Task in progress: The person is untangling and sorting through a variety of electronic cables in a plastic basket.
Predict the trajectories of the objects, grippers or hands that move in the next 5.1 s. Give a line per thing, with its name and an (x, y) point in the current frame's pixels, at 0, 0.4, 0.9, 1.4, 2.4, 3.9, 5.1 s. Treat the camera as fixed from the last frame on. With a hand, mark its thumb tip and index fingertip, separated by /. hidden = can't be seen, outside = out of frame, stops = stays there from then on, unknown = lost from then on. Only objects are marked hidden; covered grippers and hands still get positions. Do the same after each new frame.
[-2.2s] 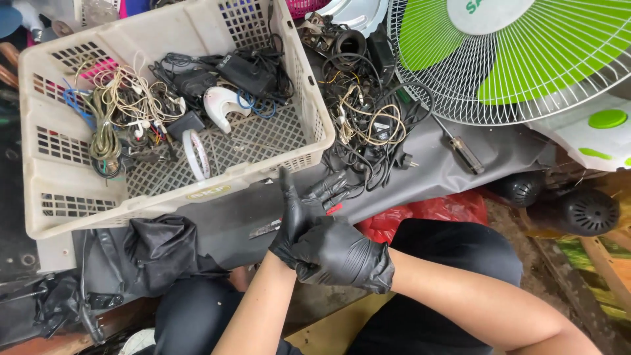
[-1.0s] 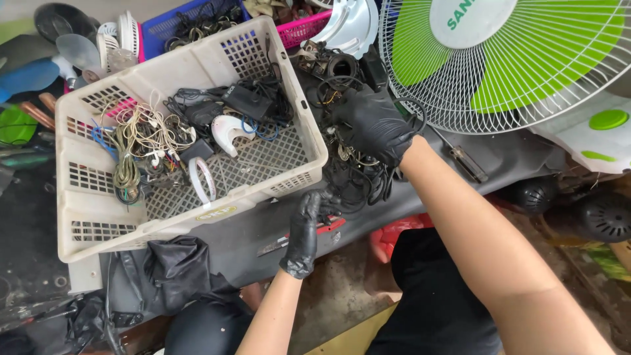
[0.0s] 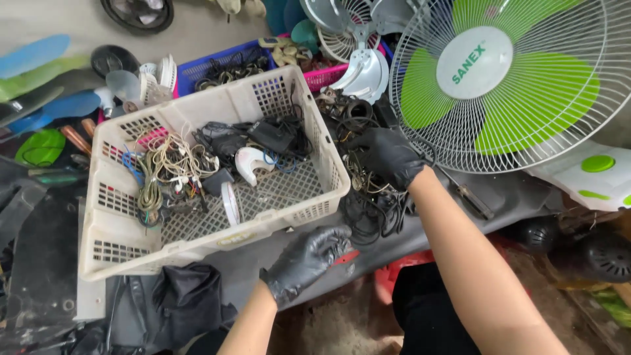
tangled beige USB cable: (363, 177) (371, 116) (364, 139) (359, 142) (359, 142) (322, 125) (314, 119)
tangled black cable bundle: (375, 205) (382, 172) (386, 175) (385, 189) (387, 176) (367, 184) (367, 184)
left hand: (344, 242)/(349, 223) (349, 219)/(360, 211) (350, 206)/(353, 185) (358, 224)/(365, 209) (366, 204)/(370, 189) (275, 131)/(275, 130) (292, 132)/(287, 128)
right hand: (354, 150)/(347, 144) (388, 96)/(388, 89) (373, 112)/(368, 99) (361, 165)/(364, 159) (368, 112)/(359, 107) (338, 115)/(346, 96) (335, 137)/(330, 131)

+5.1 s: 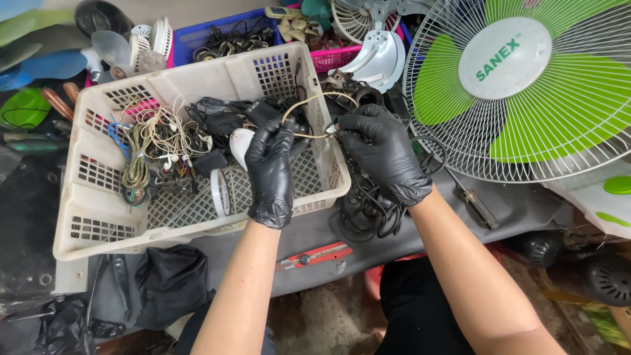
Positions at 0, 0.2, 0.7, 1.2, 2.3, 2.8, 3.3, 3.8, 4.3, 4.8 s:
tangled beige USB cable: (320, 110) (332, 114) (333, 117) (331, 116) (325, 112) (327, 113) (331, 115) (344, 123) (326, 116) (326, 121)
left hand: (294, 124)/(289, 119) (322, 138)/(317, 132) (322, 140)/(321, 143) (321, 136)/(323, 142) (313, 127)/(308, 123) (320, 132)/(315, 127) (321, 133)/(316, 128) (331, 140)/(325, 131) (308, 131)/(303, 125) (286, 125)/(289, 120)
right hand: (341, 134)/(337, 127) (343, 135)/(338, 128) (339, 145)/(336, 150) (336, 141)/(337, 139) (334, 139)/(335, 137) (338, 135)/(339, 134) (344, 131)/(343, 131) (343, 130)/(342, 130) (347, 132)/(346, 128) (364, 115)/(358, 98)

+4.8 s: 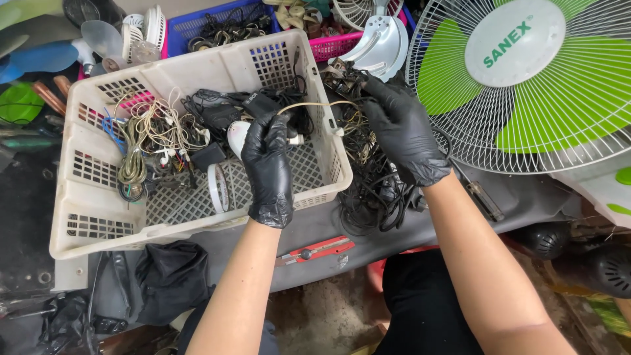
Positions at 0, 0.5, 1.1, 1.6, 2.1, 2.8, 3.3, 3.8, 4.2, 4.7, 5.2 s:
tangled beige USB cable: (325, 113) (343, 104) (335, 126) (341, 129) (373, 127) (366, 150) (364, 134) (384, 158) (381, 162) (373, 161) (373, 152)
left hand: (283, 118)/(287, 113) (291, 120)/(289, 114) (322, 130)/(320, 127) (293, 122)/(290, 122) (307, 117)/(304, 128) (312, 120)/(312, 127) (319, 125)/(316, 127) (362, 156)/(366, 151) (366, 161)/(368, 145) (359, 155)/(359, 147) (367, 159)/(364, 151)
right hand: (364, 107)/(358, 89) (382, 83)/(383, 75) (344, 116)/(335, 102) (360, 120)/(354, 108) (433, 99)/(429, 96) (408, 130)/(410, 125) (348, 162)/(345, 144) (364, 156)/(363, 158) (362, 161)/(361, 162) (384, 158)/(378, 153) (403, 148)/(395, 135)

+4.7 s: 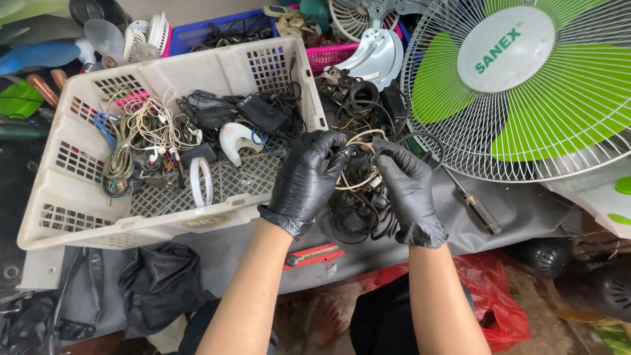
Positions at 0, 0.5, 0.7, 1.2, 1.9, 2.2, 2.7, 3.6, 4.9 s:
tangled beige USB cable: (361, 158) (362, 149) (366, 136) (348, 141) (356, 145) (364, 135) (349, 134) (341, 134) (356, 154)
left hand: (346, 150)/(346, 142) (355, 156)/(352, 147) (344, 147)/(344, 141) (312, 130)/(315, 129) (271, 122)/(272, 122) (265, 115)/(264, 95) (272, 114)/(280, 130) (280, 113)/(241, 90) (342, 151)/(337, 156)
right hand: (373, 156)/(367, 151) (392, 145)/(384, 132) (364, 157)/(360, 139) (363, 165)/(357, 156) (388, 148)/(393, 121) (410, 134)/(419, 108) (373, 152)/(369, 140) (385, 127)/(380, 110) (392, 128)/(398, 112)

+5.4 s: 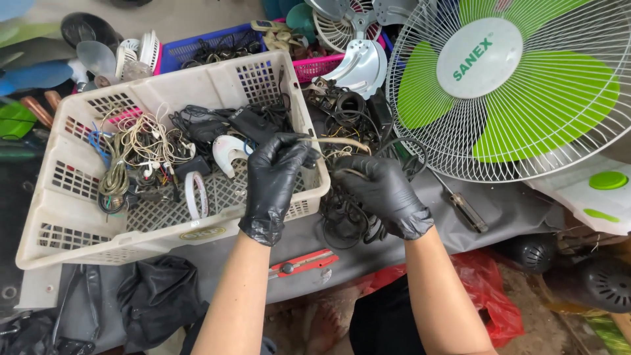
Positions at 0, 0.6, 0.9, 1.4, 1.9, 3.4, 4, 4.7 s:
tangled beige USB cable: (340, 144) (355, 146) (345, 137) (349, 141) (331, 123) (342, 149) (313, 133) (338, 156)
left hand: (312, 143)/(313, 139) (311, 139)/(307, 129) (269, 130)/(250, 110) (326, 143)/(315, 147) (270, 128)/(239, 105) (329, 148)/(321, 146) (258, 133)/(255, 132) (333, 160)/(325, 156)
right hand: (337, 169)/(334, 163) (365, 145)/(363, 137) (370, 139)/(363, 141) (351, 153)/(347, 152) (364, 133)/(365, 125) (356, 150)/(353, 140) (367, 141)/(365, 133) (348, 153)/(346, 145)

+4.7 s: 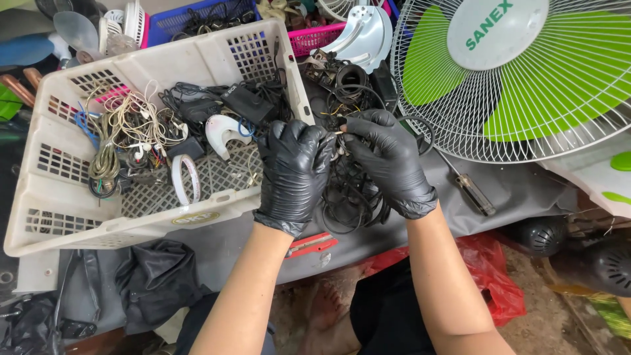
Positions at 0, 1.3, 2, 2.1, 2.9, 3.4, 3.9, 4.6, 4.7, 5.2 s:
tangled beige USB cable: (335, 138) (345, 127) (341, 129) (340, 130) (348, 141) (344, 124) (308, 146) (326, 138) (324, 142) (341, 144)
tangled black cable bundle: (355, 189) (362, 176) (362, 176) (362, 177) (365, 177) (373, 161) (337, 199) (339, 186) (343, 184) (353, 182)
left hand: (330, 142)/(321, 139) (307, 128)/(306, 123) (316, 129)/(315, 125) (315, 129)/(315, 125) (333, 160)/(334, 145) (322, 138)/(306, 147) (315, 145)/(299, 144) (304, 135)/(301, 121) (308, 139)/(302, 113) (323, 139)/(318, 131)
right hand: (347, 135)/(344, 126) (379, 127)/(379, 109) (382, 116)/(380, 107) (374, 120)/(372, 110) (391, 107)/(390, 101) (429, 95)/(440, 93) (319, 149)/(310, 126) (360, 103)/(363, 101) (353, 109)/(351, 98) (374, 110)/(373, 99)

